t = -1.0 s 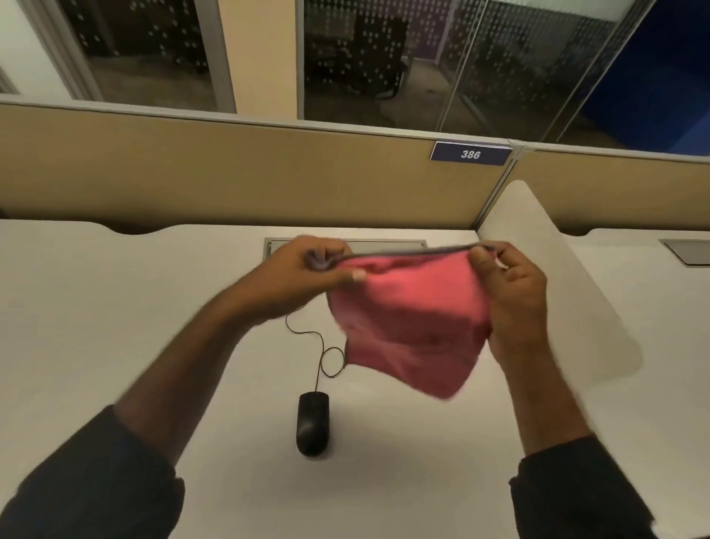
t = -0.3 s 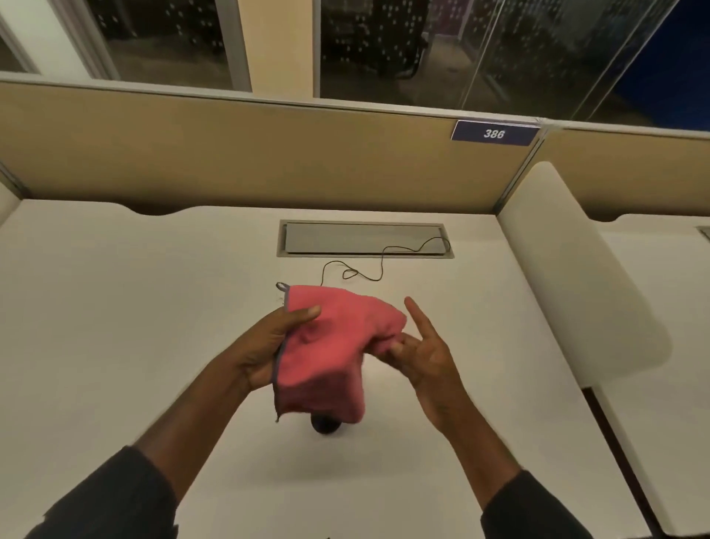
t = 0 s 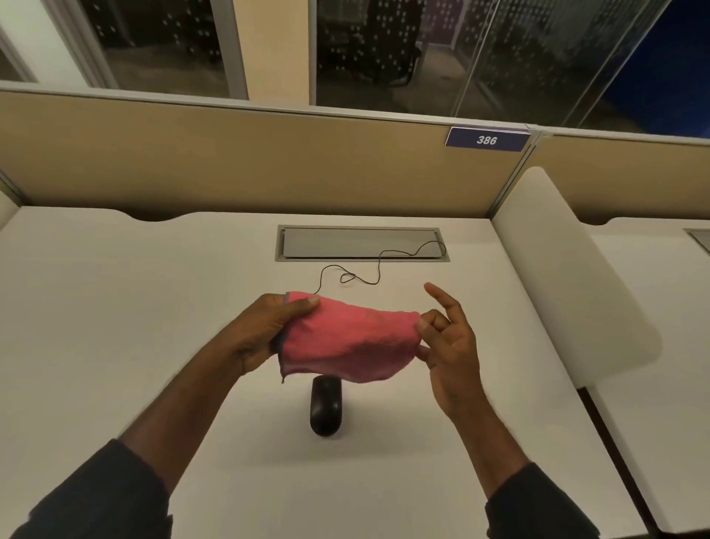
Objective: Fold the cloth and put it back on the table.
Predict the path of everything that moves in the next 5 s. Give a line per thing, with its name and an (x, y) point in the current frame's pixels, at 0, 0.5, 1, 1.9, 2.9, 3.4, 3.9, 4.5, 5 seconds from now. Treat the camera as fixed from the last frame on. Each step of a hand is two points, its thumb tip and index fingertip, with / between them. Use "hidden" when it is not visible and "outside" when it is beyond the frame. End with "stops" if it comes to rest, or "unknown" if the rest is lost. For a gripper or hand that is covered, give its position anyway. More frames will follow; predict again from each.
pink cloth with gray trim: (349, 339) (352, 353) (354, 361) (360, 273) (328, 321) (359, 324) (384, 368) (360, 351) (374, 342)
left hand: (322, 303)/(321, 306) (329, 327)/(328, 302) (323, 324)/(329, 305) (262, 262)/(292, 261) (287, 287)/(297, 258) (294, 339)/(341, 379) (349, 346)/(360, 347) (388, 339)/(380, 321) (346, 324)/(332, 300)
right hand: (415, 319)/(426, 288) (409, 341)/(412, 314) (408, 334)/(403, 322) (464, 278)/(477, 213) (383, 328)/(382, 318) (393, 312)/(372, 297) (434, 375)/(419, 351) (388, 340)/(375, 330) (403, 315)/(393, 313)

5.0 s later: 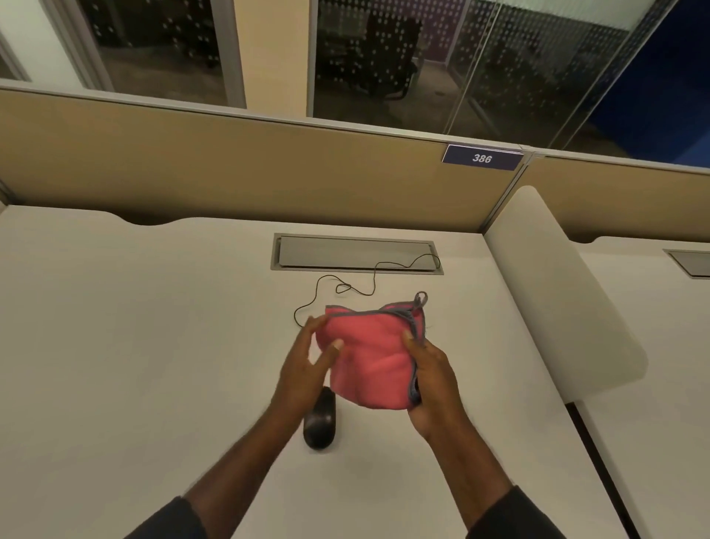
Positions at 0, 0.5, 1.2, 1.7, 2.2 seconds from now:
pink cloth with gray trim: (373, 356) (400, 354) (459, 310) (462, 294) (455, 300)
left hand: (346, 337)/(331, 312) (351, 325)/(354, 320) (424, 284)/(422, 294) (433, 284)/(432, 278) (426, 290)/(421, 286)
right hand: (403, 330)/(392, 327) (438, 344)/(437, 343) (492, 299)/(495, 301) (487, 287)/(488, 283) (480, 289)/(483, 293)

